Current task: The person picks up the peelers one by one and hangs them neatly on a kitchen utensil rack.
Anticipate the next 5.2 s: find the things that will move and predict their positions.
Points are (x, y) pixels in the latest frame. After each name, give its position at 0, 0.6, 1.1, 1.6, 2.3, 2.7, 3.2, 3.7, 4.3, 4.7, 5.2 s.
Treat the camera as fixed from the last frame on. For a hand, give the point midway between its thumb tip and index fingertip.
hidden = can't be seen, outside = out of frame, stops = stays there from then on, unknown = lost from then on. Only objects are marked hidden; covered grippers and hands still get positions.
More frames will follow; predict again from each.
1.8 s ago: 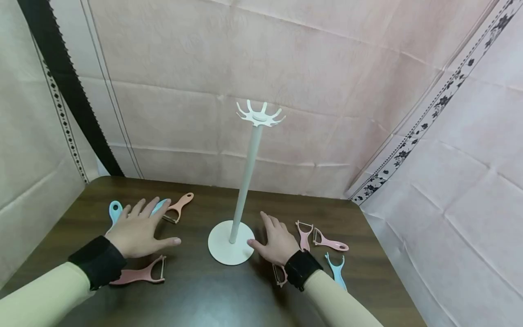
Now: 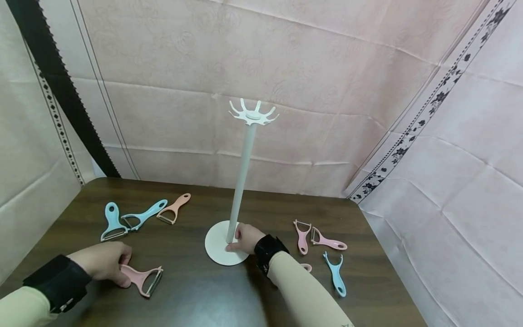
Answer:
pink peeler: (139, 277) (136, 273) (139, 262) (149, 237) (177, 174) (200, 151) (224, 125) (235, 119) stops
left hand: (124, 276) (122, 277) (128, 270) (141, 242) (173, 172) (197, 143) (224, 114) (233, 106) (236, 107) (238, 112) (238, 120)

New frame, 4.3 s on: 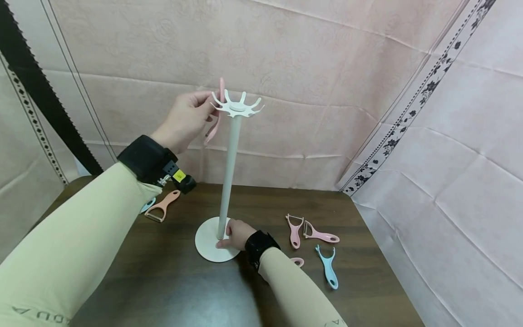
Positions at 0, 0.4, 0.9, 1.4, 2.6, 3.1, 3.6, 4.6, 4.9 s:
orange peeler: (163, 204) (163, 204) (163, 204) (163, 204) (163, 204) (168, 204) (171, 209) (177, 169) (182, 156)
left hand: (220, 100) (223, 105) (223, 113) (194, 140) (161, 211) (166, 213) (169, 213) (176, 172) (182, 160)

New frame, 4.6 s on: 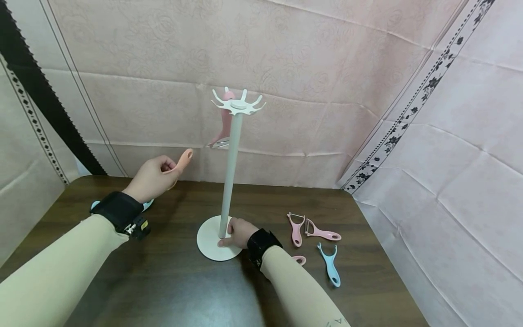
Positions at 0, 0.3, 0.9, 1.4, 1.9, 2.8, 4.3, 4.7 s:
orange peeler: (178, 168) (183, 155) (193, 123) (199, 115) (202, 116) (208, 121) (216, 126) (216, 126)
left hand: (177, 171) (183, 159) (192, 131) (197, 125) (201, 125) (203, 133) (141, 193) (130, 216)

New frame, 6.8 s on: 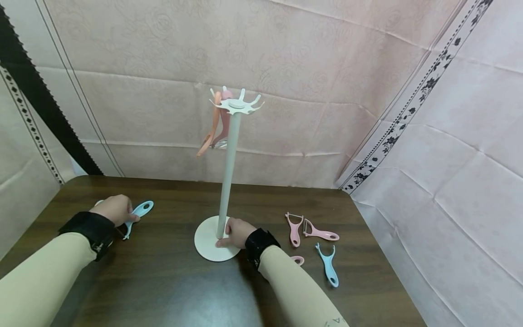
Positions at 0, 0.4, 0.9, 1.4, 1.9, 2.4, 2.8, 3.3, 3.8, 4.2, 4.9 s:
light blue peeler: (134, 215) (132, 213) (146, 194) (163, 161) (174, 134) (190, 130) (198, 128) (203, 131) (207, 131) (209, 135) (213, 133)
left hand: (132, 222) (131, 214) (145, 191) (163, 160) (172, 133) (189, 129) (196, 126) (203, 131) (207, 133) (200, 142) (123, 180)

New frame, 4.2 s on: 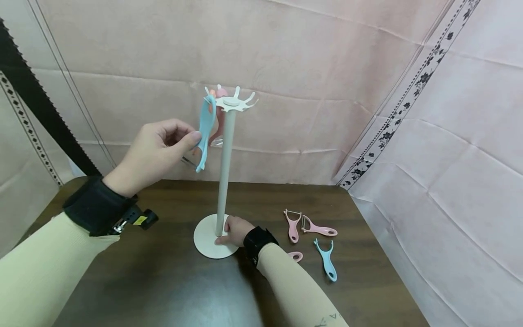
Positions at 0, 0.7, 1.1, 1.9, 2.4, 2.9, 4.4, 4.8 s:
light blue peeler: hidden (93, 224) (93, 224) (94, 224) (97, 222) (101, 223) (133, 185) (139, 176)
left hand: (196, 140) (121, 179) (89, 217) (92, 231) (93, 232) (96, 232) (127, 189) (132, 179)

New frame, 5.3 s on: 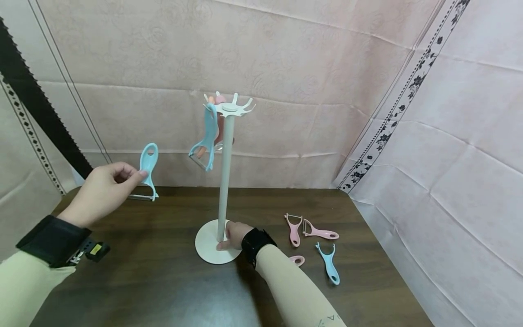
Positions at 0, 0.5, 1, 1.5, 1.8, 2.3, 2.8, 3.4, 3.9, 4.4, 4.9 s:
light blue peeler: (146, 173) (153, 164) (171, 163) (190, 147) (204, 144) (211, 143) (216, 147) (224, 144) stops
left hand: (140, 178) (147, 170) (166, 169) (184, 156) (197, 152) (206, 150) (207, 157) (194, 179) (211, 227) (224, 238) (224, 238)
right hand: (221, 244) (221, 244) (221, 244) (221, 244) (222, 244) (222, 244) (222, 244) (222, 244) (245, 236) (292, 243) (296, 261)

